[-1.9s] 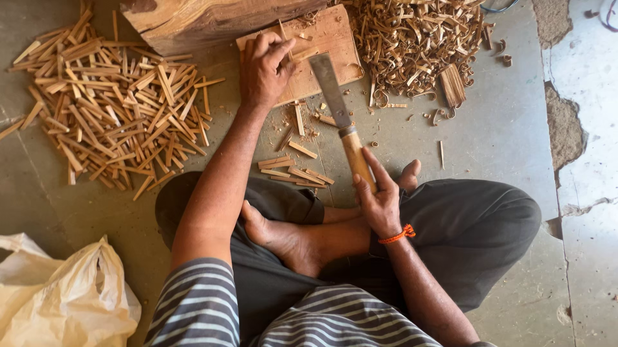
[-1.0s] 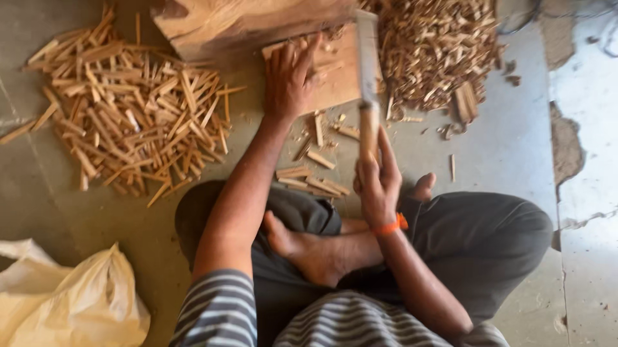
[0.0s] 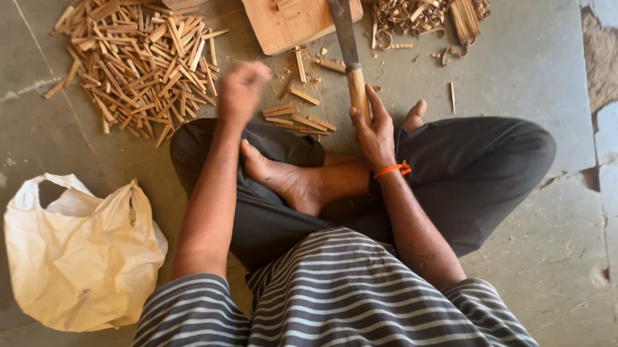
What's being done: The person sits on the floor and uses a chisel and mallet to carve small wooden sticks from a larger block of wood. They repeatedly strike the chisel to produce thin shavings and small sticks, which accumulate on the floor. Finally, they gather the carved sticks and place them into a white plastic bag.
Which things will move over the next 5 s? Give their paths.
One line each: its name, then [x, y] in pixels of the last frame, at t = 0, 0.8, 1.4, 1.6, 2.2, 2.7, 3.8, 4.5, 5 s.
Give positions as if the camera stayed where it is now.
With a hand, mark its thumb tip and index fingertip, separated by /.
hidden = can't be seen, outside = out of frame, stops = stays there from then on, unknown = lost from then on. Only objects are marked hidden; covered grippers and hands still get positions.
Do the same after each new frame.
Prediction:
wooden-handled chisel: [353, 67] [355, 70] [354, 70] [355, 70] [356, 70] [355, 72] [344, 66] [322, 58] [349, 34]
small wooden stick: [277, 108] [280, 75] [263, 56] [262, 54] [264, 52] outside outside outside outside
left hand: [267, 71]/[266, 71] [279, 79]/[275, 68] [261, 60]/[255, 41] [260, 59]/[252, 36] [267, 60]/[259, 44] [302, 13]/outside [301, 15]/[291, 2] [298, 8]/[301, 1] [309, 13]/outside
right hand: [352, 110]/[367, 85] [354, 112]/[369, 87] [352, 113]/[367, 86] [352, 113]/[368, 87] [353, 113]/[370, 87] [353, 115]/[368, 91] [353, 106]/[365, 84] [331, 95]/[341, 67] [352, 79]/[366, 57]

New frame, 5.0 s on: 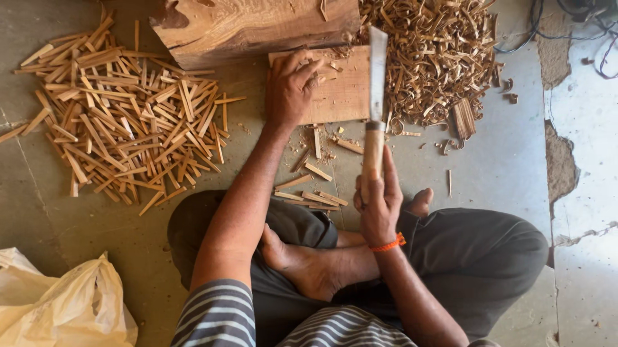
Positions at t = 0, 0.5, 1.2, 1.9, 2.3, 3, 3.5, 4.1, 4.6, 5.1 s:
wooden-handled chisel: [375, 126] [371, 143] [373, 154] [375, 177] [367, 152] [344, 139] [369, 139] [352, 144] [333, 127] [340, 135]
left hand: [320, 80]/[320, 59] [319, 80]/[315, 64] [315, 83]/[314, 68] [316, 77]/[313, 61] [318, 79]/[312, 60] [312, 79]/[321, 67] [317, 80]/[314, 64] [312, 77]/[316, 70] [308, 80]/[316, 70] [308, 75]/[317, 72]
right hand: [376, 175]/[386, 148] [375, 186]/[385, 162] [386, 207]/[394, 184] [388, 221]/[395, 196] [378, 199]/[388, 175] [354, 176]/[362, 151] [370, 187]/[380, 161] [366, 187]/[372, 161] [344, 169]/[350, 143] [354, 173]/[358, 146]

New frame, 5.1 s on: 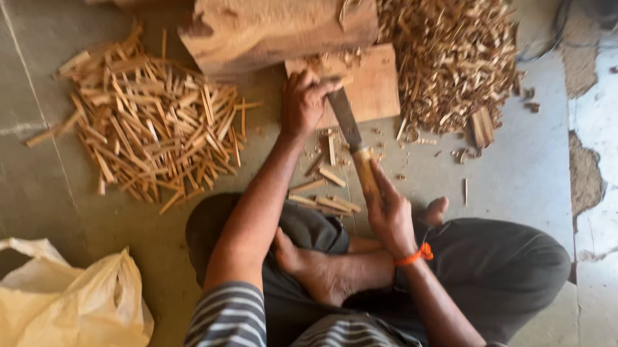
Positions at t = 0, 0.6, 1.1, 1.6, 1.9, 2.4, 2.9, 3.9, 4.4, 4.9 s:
wooden-handled chisel: [357, 148] [389, 146] [388, 170] [402, 174] [392, 169] [393, 172] [394, 174] [377, 160] [377, 165] [378, 170]
small wooden stick: [323, 70] [323, 71] [305, 85] hidden hidden hidden hidden hidden hidden hidden
small wooden stick: [307, 186] [307, 186] [307, 186] [307, 186] [307, 186] [312, 183] [317, 167] [322, 58] [318, 74] [318, 74]
left hand: [328, 90]/[337, 87] [325, 87]/[320, 80] [286, 90]/[290, 83] [201, 148]/[217, 142] [299, 187]/[297, 182] [307, 195]/[305, 185] [314, 186]/[312, 168] [325, 91]/[326, 71] [330, 104]/[328, 86] [327, 103]/[324, 90]
right hand: [370, 186]/[374, 160] [388, 195]/[398, 169] [386, 208]/[397, 183] [394, 207]/[406, 183] [392, 202]/[398, 182] [395, 206]/[395, 185] [394, 210]/[394, 189] [374, 204]/[381, 180] [370, 210]/[385, 183] [371, 214]/[386, 186]

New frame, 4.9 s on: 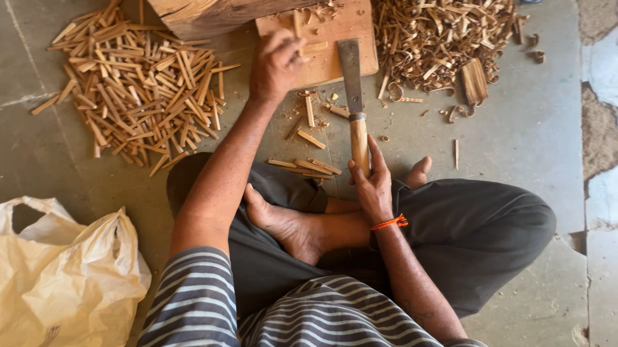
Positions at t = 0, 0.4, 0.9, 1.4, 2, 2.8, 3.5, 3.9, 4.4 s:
wooden-handled chisel: [357, 117] [359, 113] [331, 117] [315, 84] [330, 99] [354, 118] [338, 118] [334, 106] [323, 91]
small wooden stick: [297, 27] [295, 23] [296, 24] [289, 28] [296, 32] [305, 31] [312, 25] [311, 27] [308, 29]
left hand: [308, 55]/[304, 42] [310, 53]/[304, 37] [302, 47]/[308, 36] [300, 51]/[311, 43] [305, 61]/[304, 42] [312, 61]/[318, 48] [317, 56]/[318, 40] [315, 55]/[324, 43] [312, 58]/[323, 46]
right hand: [351, 162]/[369, 135] [357, 159]/[373, 134] [337, 159]/[348, 135] [318, 135]/[329, 109] [337, 142]/[348, 119] [353, 162]/[368, 139] [340, 162]/[355, 137] [338, 148]/[350, 124] [331, 121]/[341, 95]

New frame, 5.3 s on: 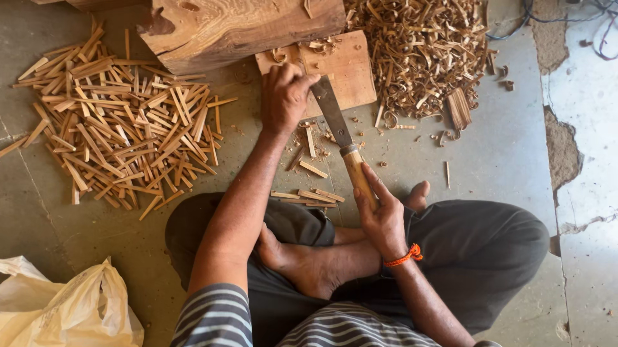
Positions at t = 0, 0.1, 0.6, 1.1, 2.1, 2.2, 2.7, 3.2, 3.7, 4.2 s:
wooden-handled chisel: [349, 149] [344, 144] [367, 133] [351, 147] [338, 142] [336, 136] [374, 137] [358, 148] [346, 145] [334, 113]
left hand: [310, 81]/[314, 78] [313, 82]/[314, 77] [318, 85]/[316, 68] [312, 84]/[309, 74] [309, 88]/[317, 87] [306, 90]/[317, 85] [315, 86]/[315, 77] [312, 86]/[314, 73] [307, 81]/[319, 74] [313, 85]/[316, 64]
right hand: [357, 190]/[366, 163] [351, 187]/[360, 160] [366, 179]/[378, 154] [360, 190]/[368, 165] [348, 168]/[353, 143] [350, 180]/[354, 154] [378, 179]/[388, 156] [366, 190]/[375, 166] [359, 188]/[365, 162] [350, 155]/[352, 132]

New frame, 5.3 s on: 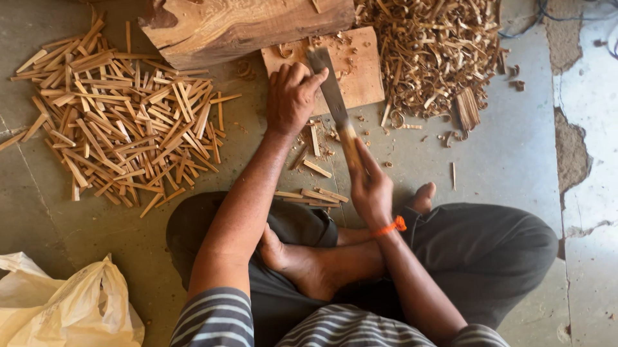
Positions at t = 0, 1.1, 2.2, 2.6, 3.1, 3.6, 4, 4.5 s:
wooden-handled chisel: [343, 124] [380, 124] [376, 125] [377, 123] [380, 126] [383, 132] [368, 139] [357, 139]
small bunch of wooden sticks: [320, 197] [320, 197] [335, 168] [333, 147] stops
small wooden stick: hidden hidden hidden [314, 168] [306, 162] [318, 138] [289, 56] [292, 55]
left hand: [321, 84]/[323, 73] [311, 161]/[317, 150] [321, 171]/[332, 158] [307, 156]/[303, 156] [306, 157]/[300, 156] [310, 123]/[308, 108] [303, 75]/[301, 70] [302, 77]/[295, 59]
right hand: [352, 162]/[360, 139] [387, 159]/[387, 138] [380, 159]/[383, 137] [384, 157]/[384, 137] [382, 161]/[384, 140] [388, 168]/[388, 146] [374, 177]/[378, 155] [367, 184]/[374, 159]

